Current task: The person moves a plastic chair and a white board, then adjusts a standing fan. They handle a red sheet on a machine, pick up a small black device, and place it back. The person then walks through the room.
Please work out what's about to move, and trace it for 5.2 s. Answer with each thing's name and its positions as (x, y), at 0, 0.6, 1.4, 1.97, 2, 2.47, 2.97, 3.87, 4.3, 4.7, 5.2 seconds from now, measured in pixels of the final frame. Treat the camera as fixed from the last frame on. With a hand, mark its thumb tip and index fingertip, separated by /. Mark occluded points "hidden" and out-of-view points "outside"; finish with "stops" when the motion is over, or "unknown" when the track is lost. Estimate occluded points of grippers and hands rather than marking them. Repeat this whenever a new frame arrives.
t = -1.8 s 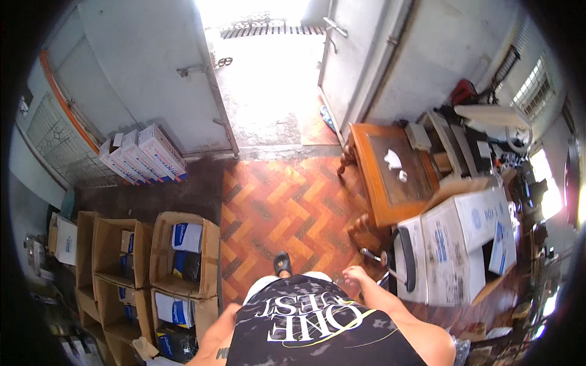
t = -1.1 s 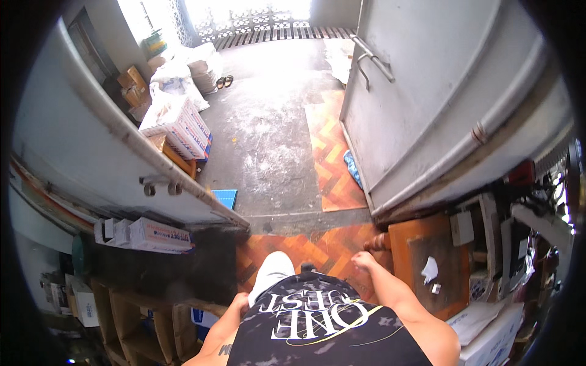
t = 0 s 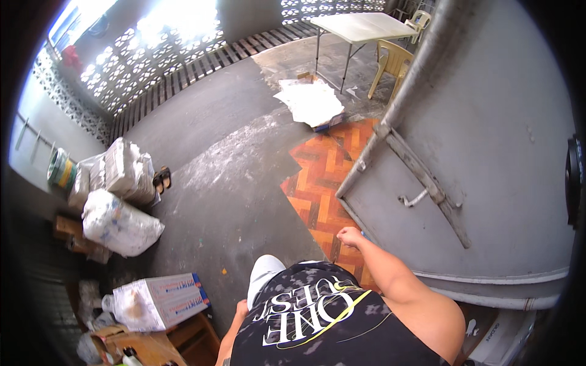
beige plastic armchair: (392, 66) (392, 66) (392, 66) (392, 66) (392, 66) (392, 66) (392, 66) (417, 53) (426, 49) (424, 44) (427, 48)
left hand: (253, 300)/(253, 300) (217, 162)/(218, 163) (253, 102)/(254, 105) (271, 83)/(271, 85) (273, 84)/(273, 86) (308, 81)/(310, 82) (372, 50)/(372, 50) (421, 50)/(419, 53) (435, 43)/(436, 50) (433, 46)/(434, 52) (398, 38)/(401, 34)
right hand: (338, 236)/(339, 238) (313, 195)/(312, 199) (326, 104)/(326, 107) (333, 127)/(332, 131) (334, 129)/(333, 133) (345, 121)/(345, 124) (384, 94)/(383, 97) (438, 58)/(437, 60) (439, 60)/(440, 63) (433, 53)/(435, 54) (439, 60)/(442, 62)

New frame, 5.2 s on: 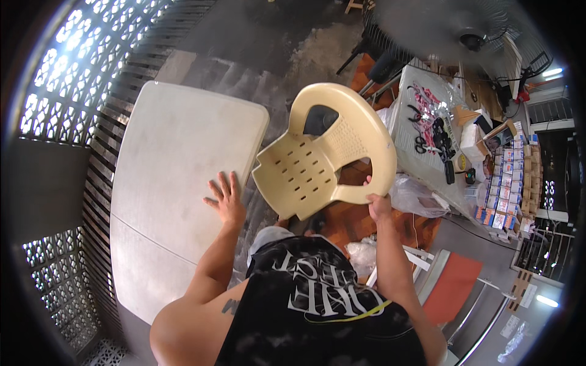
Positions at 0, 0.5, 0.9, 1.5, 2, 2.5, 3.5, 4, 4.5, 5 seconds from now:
beige plastic armchair: (322, 154) (323, 151) (320, 137) (323, 120) (308, 115) stops
white folding table: (179, 192) (179, 192) (179, 192) (179, 192) (179, 192) (179, 237) (159, 240) (153, 228) (160, 197) (160, 197)
left hand: (233, 203)/(231, 176) (240, 230)/(242, 206) (240, 232)/(241, 208) (238, 252)/(221, 244) (178, 297)/(172, 297) (154, 321)/(157, 328) (147, 329)/(158, 332) (151, 326)/(157, 332) unknown
right hand: (367, 197)/(374, 177) (375, 172)/(377, 158) (378, 140)/(378, 128) (381, 113)/(386, 109) (350, 118)/(357, 110) (228, 107)/(247, 94) (204, 104)/(228, 101) (195, 123)/(211, 108) (194, 126)/(209, 108) (270, 85)/(276, 68)

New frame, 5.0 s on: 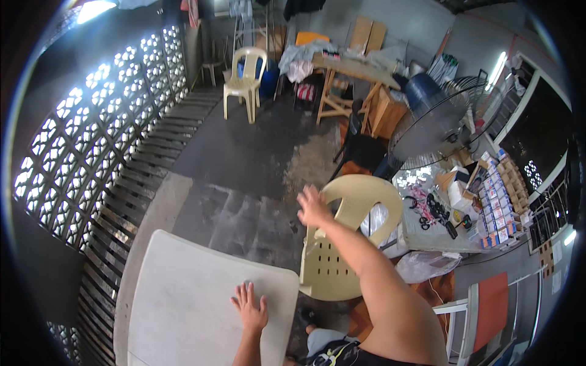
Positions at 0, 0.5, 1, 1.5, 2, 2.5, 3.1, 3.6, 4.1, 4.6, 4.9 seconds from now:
beige plastic armchair: (348, 233) (336, 234) (313, 244) (334, 265) stops
black standing fan: (440, 124) (440, 124) (440, 124) (440, 124) (440, 124) (440, 124) (440, 124) (440, 124) (432, 141) (410, 120) (405, 116)
left hand: (262, 302)/(246, 287) (266, 298)/(250, 284) (267, 296)/(251, 283) (264, 291)/(250, 277) (265, 302)/(246, 287) (282, 327)/(255, 308) (287, 327)/(262, 311) (376, 198)/(371, 180) (399, 153)/(394, 141) (390, 134)/(384, 129) (392, 132)/(385, 122)
right hand: (298, 215)/(300, 199) (302, 222)/(306, 209) (275, 206)/(280, 199) (393, 350)/(395, 351) (461, 318)/(462, 316) (477, 310)/(483, 308) (477, 311)/(484, 309) (446, 283)/(449, 276) (397, 230)/(408, 220) (397, 231)/(409, 220) unknown

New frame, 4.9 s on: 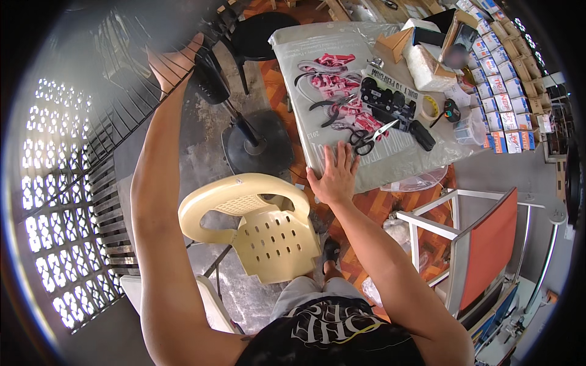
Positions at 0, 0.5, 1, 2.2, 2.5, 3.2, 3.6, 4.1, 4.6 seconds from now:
beige plastic armchair: (258, 224) (258, 224) (258, 224) (237, 181) (254, 186) stops
black standing fan: (105, 59) (125, 18) (119, 35) (107, 25) (107, 25) (116, 7) (106, 1) outside outside
left hand: (204, 31)/(180, 29) (205, 19)/(197, 13) (173, 27)/(172, 25) (220, 139)/(212, 123) (216, 116)/(202, 99) (175, 58)/(169, 59) (150, 60)/(160, 53) (133, 67)/(142, 61) (161, 81)/(172, 81)

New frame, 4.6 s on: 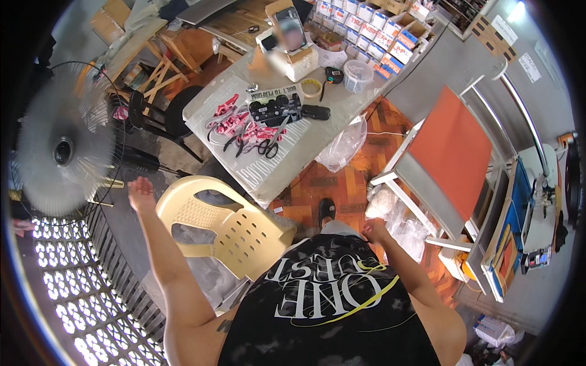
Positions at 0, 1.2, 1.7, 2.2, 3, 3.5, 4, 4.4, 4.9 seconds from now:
black parts pack on printed card: (276, 106) (276, 106) (276, 106) (260, 81) (284, 82) (288, 94) stops
green utility knife: hidden hidden hidden (284, 59) (284, 59) (265, 78) (419, 33) (424, 33) (416, 35)
left hand: (130, 183)/(137, 180) (281, 142)/(281, 140) (271, 107)/(268, 93) (242, 88)/(243, 89) (261, 86)/(260, 86) (246, 113)/(241, 108) (381, 51)/(380, 45) (416, 43)/(407, 38) outside
right hand: (361, 232)/(365, 230) (410, 155)/(413, 148) (418, 156)/(426, 149) (423, 157)/(431, 149) (423, 156)/(431, 149) (420, 157)/(428, 149) (416, 154)/(425, 147) stops

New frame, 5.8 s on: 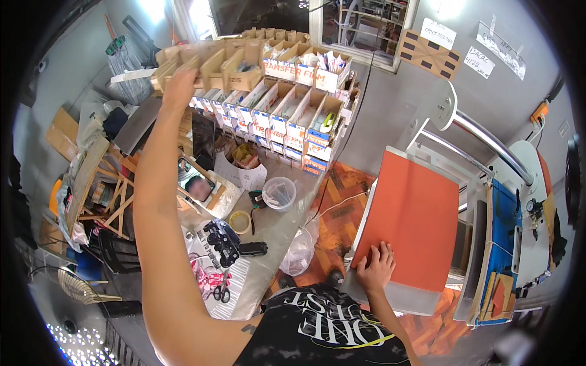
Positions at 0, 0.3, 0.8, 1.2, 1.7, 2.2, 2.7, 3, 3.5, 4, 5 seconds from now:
black parts pack on printed card: (221, 242) (221, 242) (221, 242) (221, 242) (221, 242) (221, 242) (221, 242) (221, 242) (216, 237) (217, 236) (197, 271)
brown cardboard divider organizer: (209, 68) (189, 74) (235, 80) (251, 79) (264, 74) (267, 79) stops
small black device: (253, 249) (253, 249) (253, 249) (253, 249) (253, 249) (253, 249) (253, 249) (253, 249) (257, 240) (283, 249) (290, 232)
left hand: (197, 78)/(200, 74) (175, 88)/(179, 83) (219, 91)/(224, 86) (238, 91)/(241, 87) (242, 87)/(246, 80) (231, 182)/(231, 177) (242, 264)/(243, 260) (219, 261)/(216, 258) (243, 253)/(228, 244) (242, 254)/(230, 245) (183, 293)/(196, 286)
right hand: (365, 260)/(374, 248) (365, 256)/(375, 244) (366, 256)/(375, 245) (364, 259)/(373, 247) (361, 262)/(369, 250) (367, 255)/(373, 246) (300, 240)/(301, 237) (273, 251)/(273, 243) (267, 247)/(263, 230) (282, 254)/(287, 245) (289, 234)/(296, 227)

